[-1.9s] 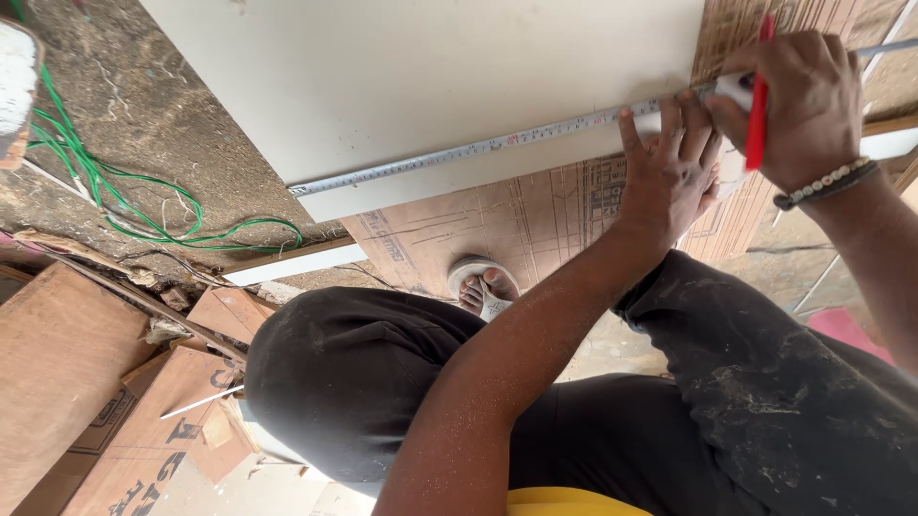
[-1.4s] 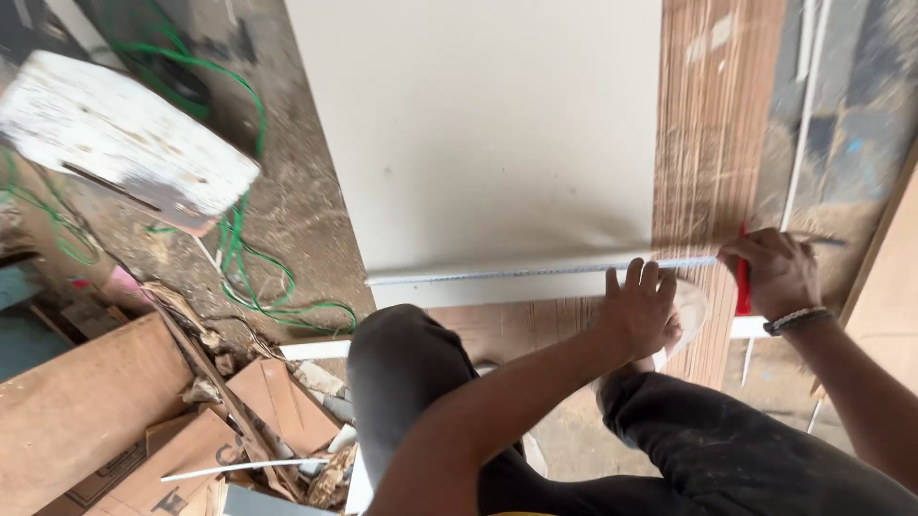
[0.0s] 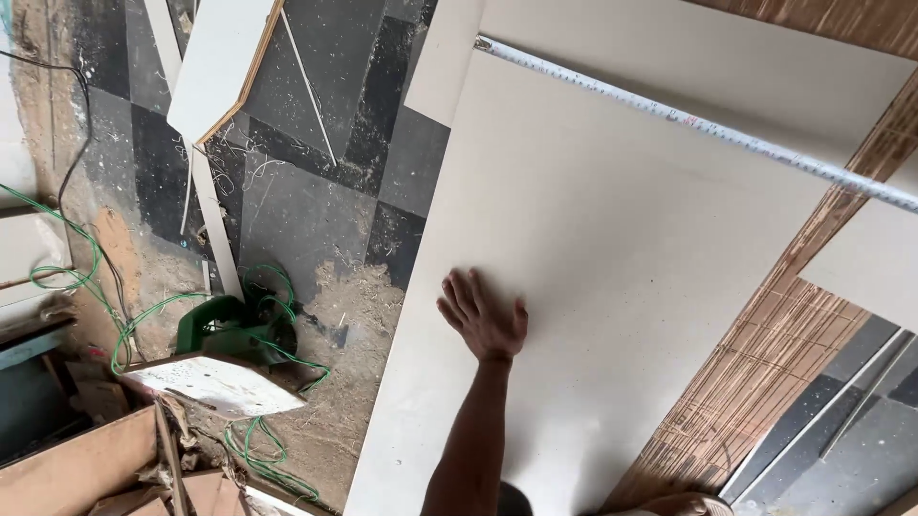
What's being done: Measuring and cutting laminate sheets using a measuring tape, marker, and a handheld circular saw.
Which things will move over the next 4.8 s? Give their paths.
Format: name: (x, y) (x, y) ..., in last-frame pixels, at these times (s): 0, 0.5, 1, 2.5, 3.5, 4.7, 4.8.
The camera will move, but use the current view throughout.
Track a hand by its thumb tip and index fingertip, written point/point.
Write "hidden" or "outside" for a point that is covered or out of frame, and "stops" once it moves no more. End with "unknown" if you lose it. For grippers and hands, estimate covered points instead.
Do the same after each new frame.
white tape measure: hidden (912, 153) outside outside stops
red marker pen: hidden outside outside (894, 125) (897, 122) (873, 118) (872, 117)
left hand: (520, 297)/(469, 270) (517, 293)/(469, 266) (884, 218)/(892, 138) (858, 209)/(865, 154) (862, 209)/(863, 152) (851, 213)/(862, 153) (853, 213)/(861, 152)

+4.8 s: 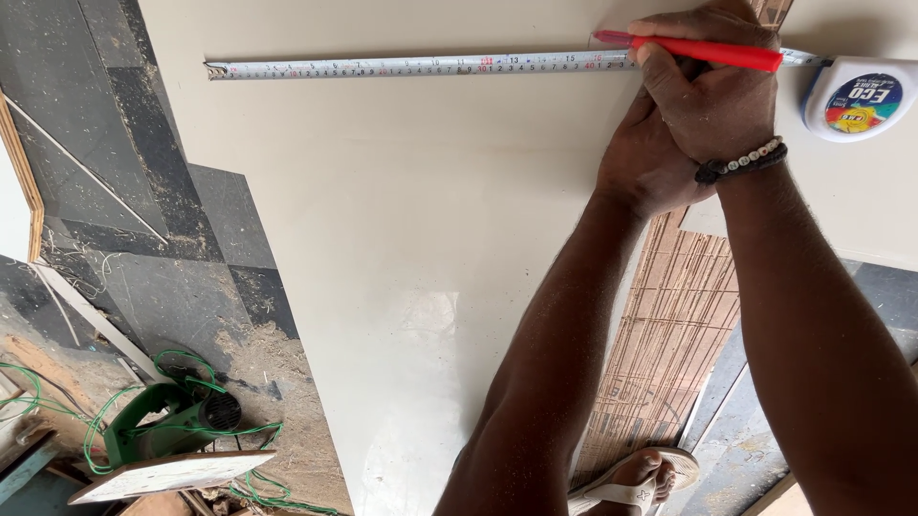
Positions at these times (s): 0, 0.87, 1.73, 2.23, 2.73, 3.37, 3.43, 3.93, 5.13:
white tape measure: (861, 100) (647, 248) (793, 319) stops
red marker pen: (690, 50) (658, 291) hidden hidden hidden hidden hidden hidden hidden
short white plywood strip: hidden hidden hidden hidden outside (161, 192) stops
long white-faced plywood plank: (14, 186) (14, 186) (14, 186) (14, 186) (14, 186) (14, 186) (14, 186) outside hidden
left hand: (730, 148)/(718, 71) (578, 266)/(573, 233) (183, 269)/(160, 284) (185, 270)/(159, 282) (194, 271)/(162, 284) (202, 287)/(178, 281) (201, 287)/(177, 280) (195, 287)/(170, 281) (197, 278)/(174, 271)
right hand: (655, 56)/(645, 43) (614, 301)/(631, 258) unknown

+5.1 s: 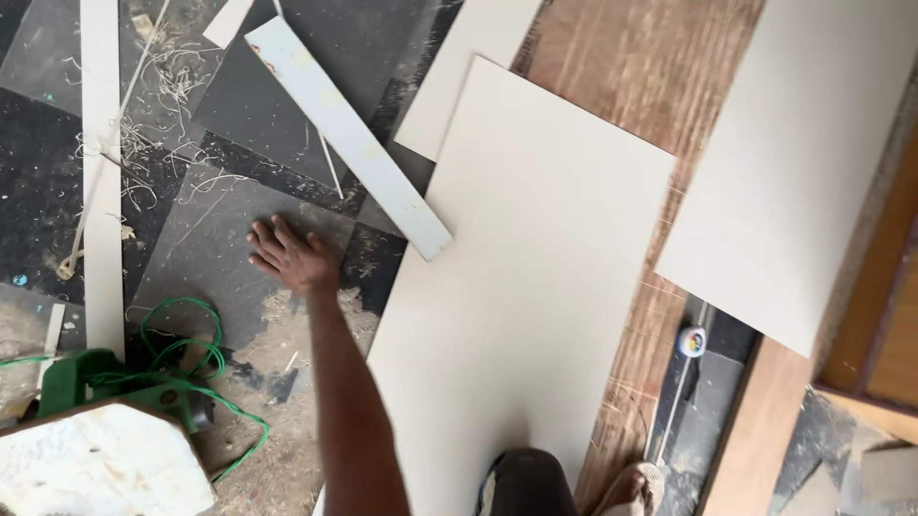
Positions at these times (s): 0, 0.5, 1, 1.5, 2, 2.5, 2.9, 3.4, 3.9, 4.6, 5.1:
short white plywood strip: (349, 138) (356, 156) outside stops
long white-faced plywood plank: hidden hidden (809, 494) outside outside outside outside (604, 498) (547, 446) outside outside
left hand: (308, 231)/(275, 221) (469, 272)/(455, 234) outside outside/(661, 515) outside unknown

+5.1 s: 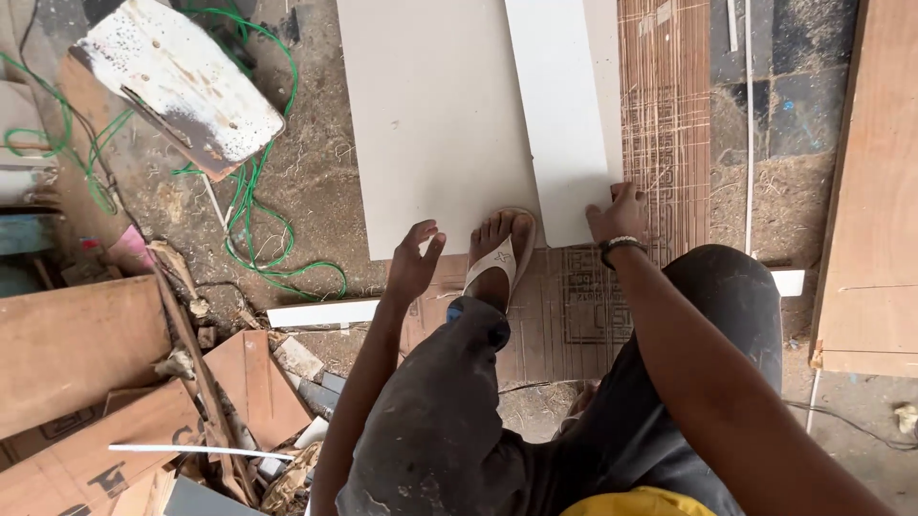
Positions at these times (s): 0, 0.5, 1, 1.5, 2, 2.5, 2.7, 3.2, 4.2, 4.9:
long white-faced plywood plank: (559, 115) (527, 112) (515, 87) (518, 79) (518, 75) (515, 109) (516, 112) (512, 110) (515, 132) (515, 96)
left hand: (442, 235)/(431, 223) (553, 220)/(506, 181) (528, 203)/(493, 178) (538, 228)/(507, 215) (532, 232)/(498, 209) (529, 220)/(495, 207) (530, 218)/(499, 207) (522, 220)/(494, 211) (519, 238)/(492, 209) (486, 234)/(452, 203)
right hand: (589, 211)/(618, 191) (551, 239)/(579, 222) (556, 249)/(567, 259) (561, 256)/(565, 252) (549, 266)/(554, 260) (547, 254)/(551, 251) (549, 248)/(551, 244) (545, 249)/(547, 243) (563, 254)/(568, 243) (556, 246)/(563, 245)

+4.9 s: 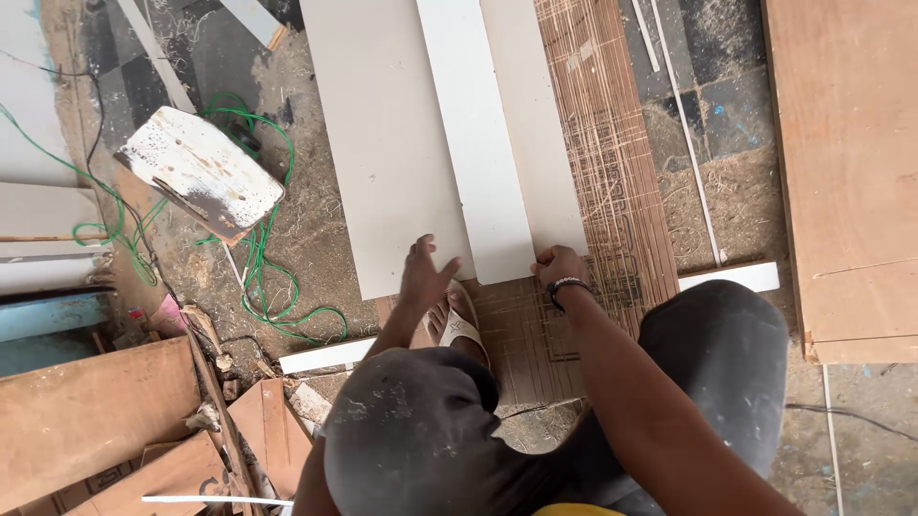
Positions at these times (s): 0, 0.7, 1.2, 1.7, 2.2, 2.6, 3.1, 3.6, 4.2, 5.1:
long white-faced plywood plank: (475, 136) (455, 47) (459, 53) (462, 58) (458, 56) (475, 84) (476, 138) (479, 142) (475, 142) (464, 63)
left hand: (460, 260)/(428, 236) (544, 108)/(536, 34) (547, 108)/(534, 47) (547, 103)/(535, 40) (539, 83)/(503, 30) (482, 101)/(426, 78) (476, 176)/(441, 146) (489, 199)/(451, 159) (480, 227)/(458, 187) (466, 219)/(451, 183)
right hand: (532, 265)/(540, 263) (535, 269)/(546, 267) (535, 272)/(543, 271) (536, 264)/(546, 263) (533, 276)/(542, 272) (536, 265)/(544, 261) (535, 268)/(544, 264) (538, 268)/(547, 264) (534, 264)/(541, 260) (551, 232)/(556, 230)

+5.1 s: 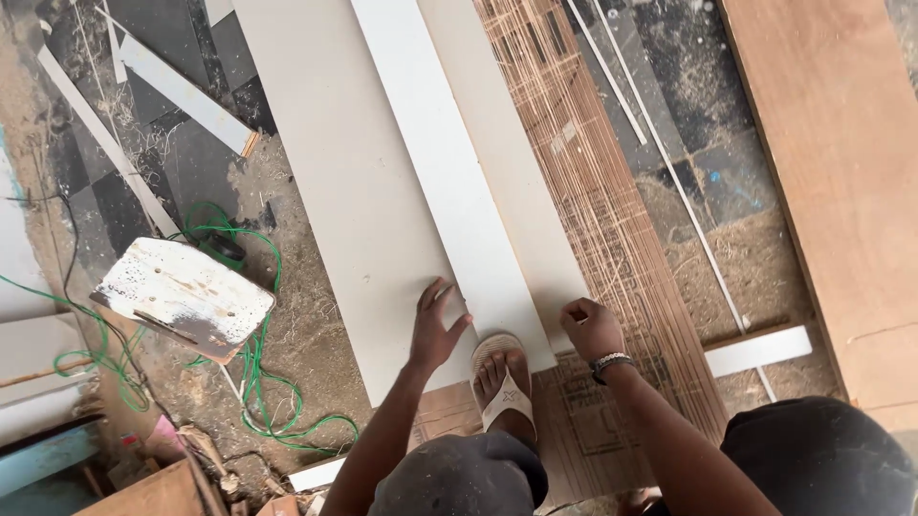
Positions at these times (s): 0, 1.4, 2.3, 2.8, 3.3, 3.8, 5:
green circular saw with base plate: (186, 295) (218, 308) (229, 322) (510, 216) (847, 309) (714, 342) (645, 359)
left hand: (471, 318)/(451, 281) (256, 281)/(243, 297) (251, 313)/(211, 304) (531, 265)/(504, 234) (584, 344)/(576, 303) outside/(417, 476) outside
right hand: (563, 320)/(568, 317) (626, 244)/(631, 252) (493, 297)/(491, 280) (565, 249)/(556, 211) (877, 297)/(878, 286) (856, 324)/(769, 316) (697, 396)/(664, 388)

